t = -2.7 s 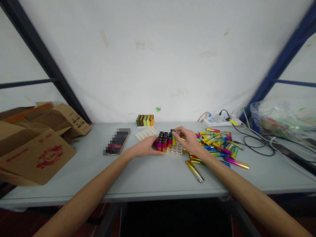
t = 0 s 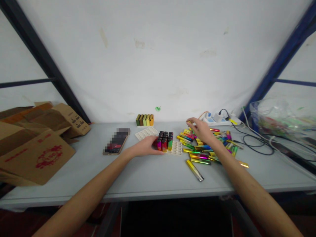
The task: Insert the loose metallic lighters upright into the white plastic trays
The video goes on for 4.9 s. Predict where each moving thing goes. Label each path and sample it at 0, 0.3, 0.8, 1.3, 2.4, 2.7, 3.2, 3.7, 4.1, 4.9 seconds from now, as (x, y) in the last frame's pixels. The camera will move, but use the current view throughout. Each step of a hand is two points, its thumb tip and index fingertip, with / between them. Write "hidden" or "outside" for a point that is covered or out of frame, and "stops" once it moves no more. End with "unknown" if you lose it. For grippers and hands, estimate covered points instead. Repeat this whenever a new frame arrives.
green-gold metallic lighter: (192, 124) (186, 128) (182, 128) (185, 126) (180, 132) (175, 143) (170, 147) stops
right hand: (187, 124)/(186, 124) (184, 123)/(180, 122) (177, 128)/(179, 131) (181, 124)/(184, 132) (174, 130)/(178, 135) (171, 136)/(179, 141) (166, 146)/(172, 143) (166, 147)/(171, 140) (171, 137)/(173, 134) (186, 131)/(188, 131)

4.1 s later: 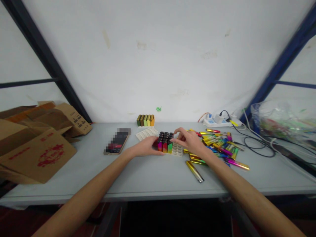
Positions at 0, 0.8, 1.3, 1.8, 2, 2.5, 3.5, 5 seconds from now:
magenta-gold metallic lighter: hidden (190, 130) (184, 128) (182, 131) (182, 131) (184, 133) (175, 137) (176, 138)
right hand: (172, 138)/(174, 134) (187, 131)/(189, 132) (181, 127)/(180, 127) (179, 128)/(179, 131) (181, 125)/(180, 135) (181, 128)/(184, 138) (174, 133)/(176, 136) (185, 140)/(186, 141)

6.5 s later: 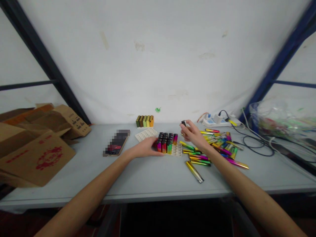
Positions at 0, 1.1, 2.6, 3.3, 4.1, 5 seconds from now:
silver-gold metallic lighter: (184, 126) (182, 130) (175, 142) stops
blue-gold metallic lighter: hidden hidden hidden (184, 134) (183, 129) (185, 125)
right hand: (181, 126)/(182, 128) (178, 128)/(182, 134) (188, 140)/(186, 135) (185, 137)/(185, 135) (179, 129)/(178, 127) (181, 126)/(181, 126)

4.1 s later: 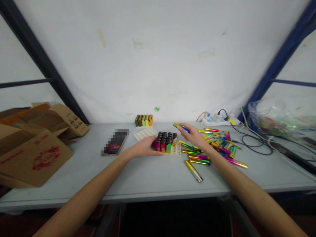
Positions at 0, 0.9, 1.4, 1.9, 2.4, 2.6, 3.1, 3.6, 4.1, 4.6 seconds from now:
blue-gold metallic lighter: (182, 128) (184, 124) (185, 125) (186, 127) (180, 135) (175, 142) stops
silver-gold metallic lighter: (194, 171) (194, 171) (194, 171) (194, 171) (194, 171) (194, 171) (194, 171) (194, 171) (190, 156) (184, 136)

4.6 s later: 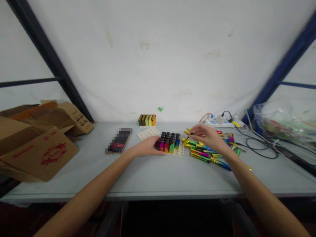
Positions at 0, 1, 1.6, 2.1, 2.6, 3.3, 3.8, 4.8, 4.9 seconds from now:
silver-gold metallic lighter: (188, 137) (189, 132) (190, 131) (185, 135) (178, 147) stops
green-gold metallic lighter: hidden hidden hidden hidden hidden hidden (189, 141) (190, 130) (190, 131)
right hand: (190, 137)/(191, 133) (187, 126)/(185, 129) (186, 130)/(194, 137) (183, 131)/(186, 137) (177, 146)/(178, 140) (178, 145)/(178, 139) (183, 139)/(183, 138) (187, 132)/(185, 128) (186, 131)/(186, 128)

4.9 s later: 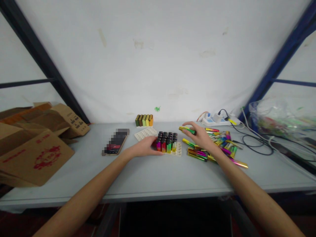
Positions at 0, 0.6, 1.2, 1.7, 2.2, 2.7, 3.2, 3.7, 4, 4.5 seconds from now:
green-gold metallic lighter: (188, 130) (186, 130) (188, 134) (188, 131) (183, 141) (175, 148) stops
right hand: (183, 131)/(183, 127) (183, 130)/(182, 133) (185, 130)/(189, 139) (187, 126)/(186, 136) (180, 134)/(182, 136) (175, 146)/(180, 144) (181, 135)/(184, 138) (187, 135)/(189, 134) (188, 130)/(187, 131) (182, 128)/(184, 130)

